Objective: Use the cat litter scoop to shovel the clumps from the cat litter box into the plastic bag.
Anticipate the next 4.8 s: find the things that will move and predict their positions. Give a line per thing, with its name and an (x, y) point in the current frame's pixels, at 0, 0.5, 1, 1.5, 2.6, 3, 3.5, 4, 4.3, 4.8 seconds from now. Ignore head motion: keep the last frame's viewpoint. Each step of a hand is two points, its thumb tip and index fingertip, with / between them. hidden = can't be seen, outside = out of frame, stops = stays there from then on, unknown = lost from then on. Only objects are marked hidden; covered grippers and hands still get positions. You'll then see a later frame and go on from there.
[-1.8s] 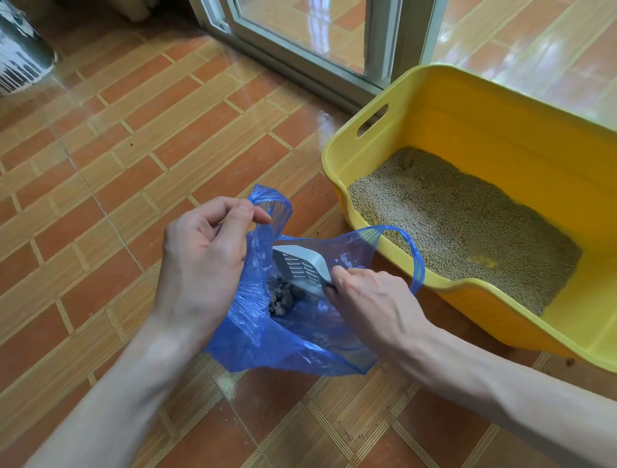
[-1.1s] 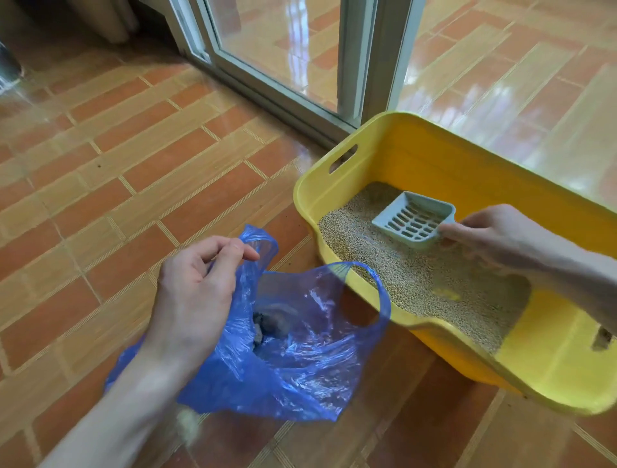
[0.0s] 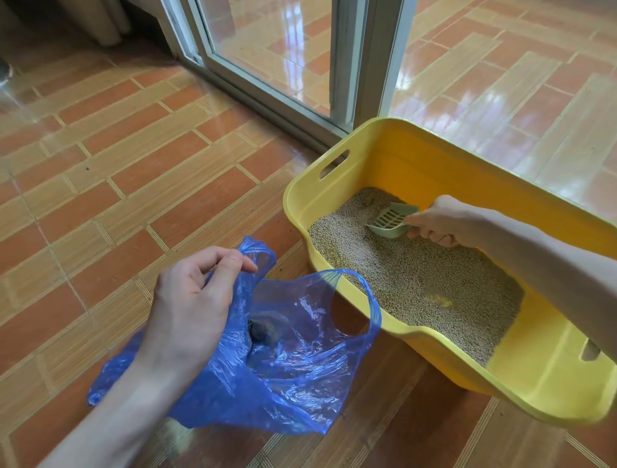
blue plastic bag: (270, 355) (272, 349) (274, 351) (273, 352) (262, 359) (226, 374) (217, 376) (219, 377) (222, 378) (255, 366)
light blue slotted litter scoop: (396, 221) (386, 214) (381, 212) (391, 232) (336, 281) (272, 338) (254, 332) (245, 336) (257, 334) (414, 260)
left hand: (236, 255)/(256, 268) (233, 255)/(254, 268) (239, 255)/(259, 269) (231, 253)/(253, 268) (211, 253)/(235, 270) (197, 256)/(224, 271) (189, 260)/(215, 277) (177, 261)/(204, 279) (181, 259)/(207, 277) (243, 247)/(262, 267)
right hand: (406, 223)/(412, 238) (391, 216)/(396, 231) (391, 222)/(390, 240) (407, 241)/(403, 261) (368, 290)/(382, 324) (301, 343)/(324, 369) (278, 332)/(300, 338) (273, 335)/(297, 343) (286, 332)/(320, 347) (447, 286)/(447, 281)

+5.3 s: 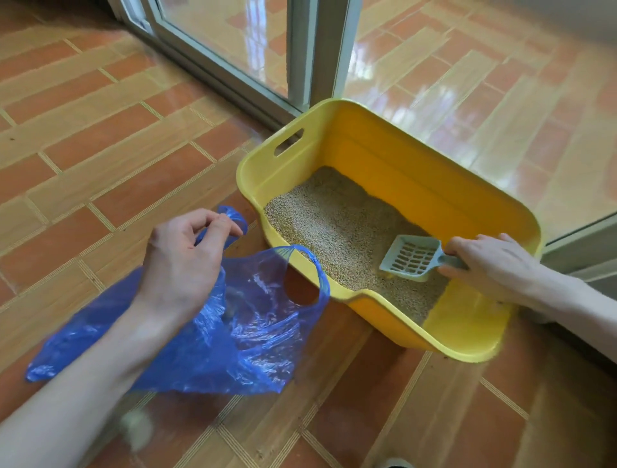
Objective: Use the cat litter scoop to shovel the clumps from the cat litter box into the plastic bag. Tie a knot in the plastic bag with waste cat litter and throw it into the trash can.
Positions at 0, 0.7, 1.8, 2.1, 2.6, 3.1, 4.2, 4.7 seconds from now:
blue plastic bag: (222, 328) (211, 332) (156, 328) outside outside outside (109, 271) (88, 279)
light blue slotted litter scoop: (419, 258) (423, 267) (386, 292) (358, 311) stops
left hand: (224, 219)/(239, 237) (222, 216)/(240, 232) (0, 215)/(5, 264) outside unknown
right hand: (436, 261)/(447, 253) (438, 267)/(467, 271) (274, 240)/(291, 256) (193, 206)/(176, 183) outside outside (8, 48)/(50, 73) (2, 98)/(50, 152)

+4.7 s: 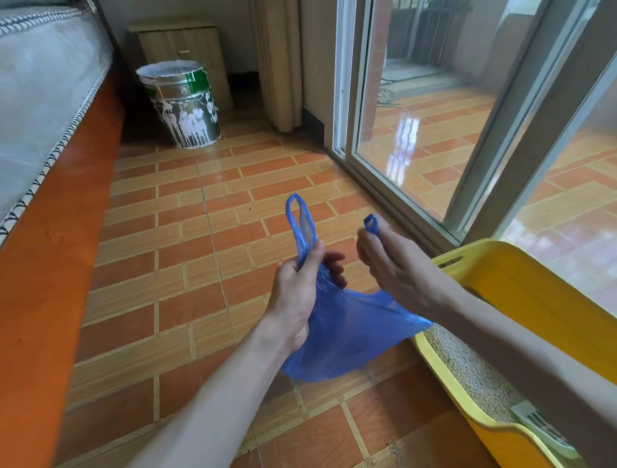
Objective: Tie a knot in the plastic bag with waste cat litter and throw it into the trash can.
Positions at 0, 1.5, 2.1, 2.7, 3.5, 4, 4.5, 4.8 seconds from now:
blue plastic bag: (347, 326) (340, 335) (357, 344) (354, 338) (328, 313) (320, 279) (330, 300) (333, 308)
left hand: (324, 242)/(343, 258) (357, 286)/(363, 291) (368, 303)/(372, 306) (342, 289)/(356, 285) (295, 249)/(293, 261) (270, 226)/(255, 248) (267, 252)/(249, 267) (265, 265)/(246, 279)
right hand: (359, 233)/(367, 259) (372, 289)/(384, 307) (357, 268)/(367, 296) (353, 260)/(335, 268) (372, 233)/(378, 258) (392, 208)/(404, 224) (398, 226)/(409, 239) (411, 236)/(423, 249)

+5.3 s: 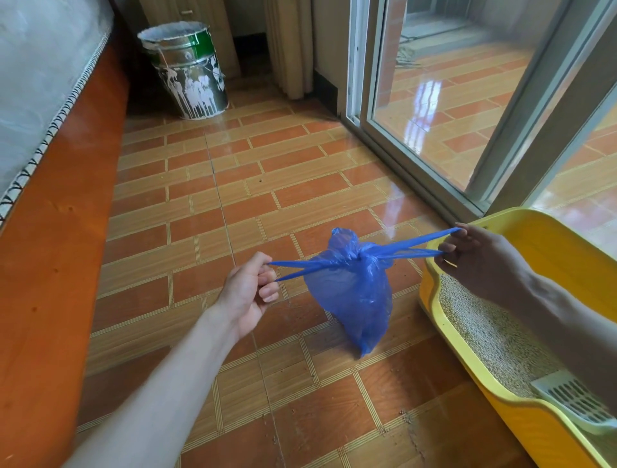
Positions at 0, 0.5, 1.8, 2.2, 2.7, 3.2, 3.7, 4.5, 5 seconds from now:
blue plastic bag: (352, 288) (358, 292) (378, 296) (383, 276) (425, 145) hidden hidden hidden hidden
left hand: (273, 261)/(257, 271) (272, 276)/(257, 282) (370, 225)/(380, 236) (371, 208)/(378, 219) (367, 54)/(380, 73) unknown
right hand: (455, 226)/(467, 237) (477, 244)/(489, 252) (391, 236)/(381, 222) (372, 217)/(373, 181) (395, 93)/(385, 100) unknown

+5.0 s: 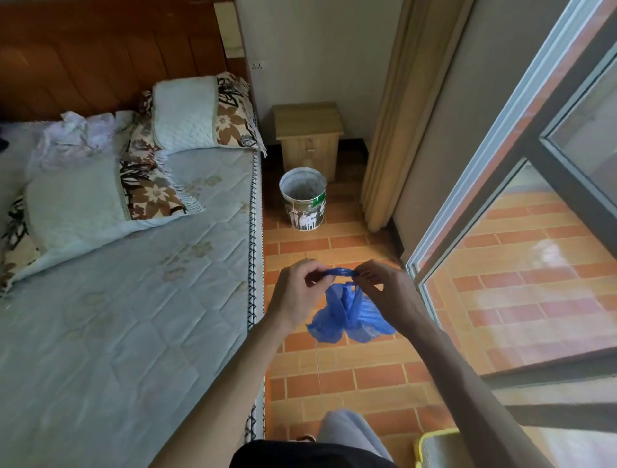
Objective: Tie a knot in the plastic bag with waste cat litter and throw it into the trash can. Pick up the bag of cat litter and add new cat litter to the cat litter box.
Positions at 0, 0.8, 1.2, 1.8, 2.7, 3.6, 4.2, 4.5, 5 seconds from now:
blue plastic bag: (349, 314) (330, 187) (317, 149) (299, 118) (297, 162) (300, 184) stops
left hand: (331, 277)/(331, 275) (315, 162)/(315, 162) (305, 128)/(304, 128) (293, 102)/(293, 102) (293, 157)/(293, 157) (296, 178)/(295, 177) (282, 119)/(279, 116) (283, 88)/(279, 85) (320, 65)/(315, 62)
right hand: (359, 281)/(356, 277) (331, 163)/(330, 162) (320, 126)/(319, 125) (304, 103)/(303, 101) (302, 155)/(301, 155) (306, 182)/(305, 180) (297, 125)/(304, 121) (298, 93)/(308, 85) (334, 74)/(350, 69)

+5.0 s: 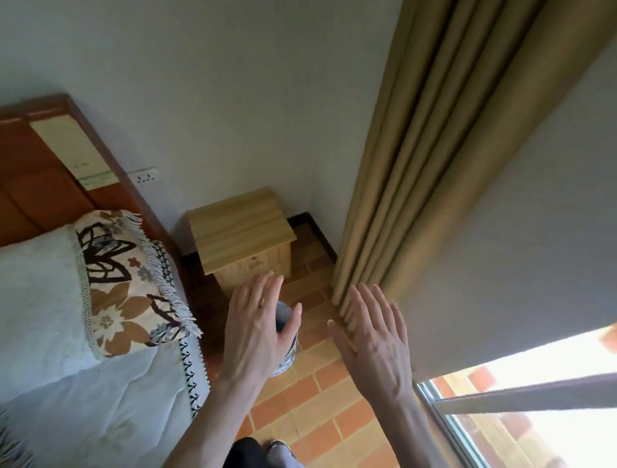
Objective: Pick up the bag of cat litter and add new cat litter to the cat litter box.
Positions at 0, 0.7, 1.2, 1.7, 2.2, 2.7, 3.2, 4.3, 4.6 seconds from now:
left hand: (297, 302)/(278, 278) (537, 399)/(510, 351) outside outside unknown
right hand: (335, 322)/(356, 290) (578, 439)/outside outside unknown

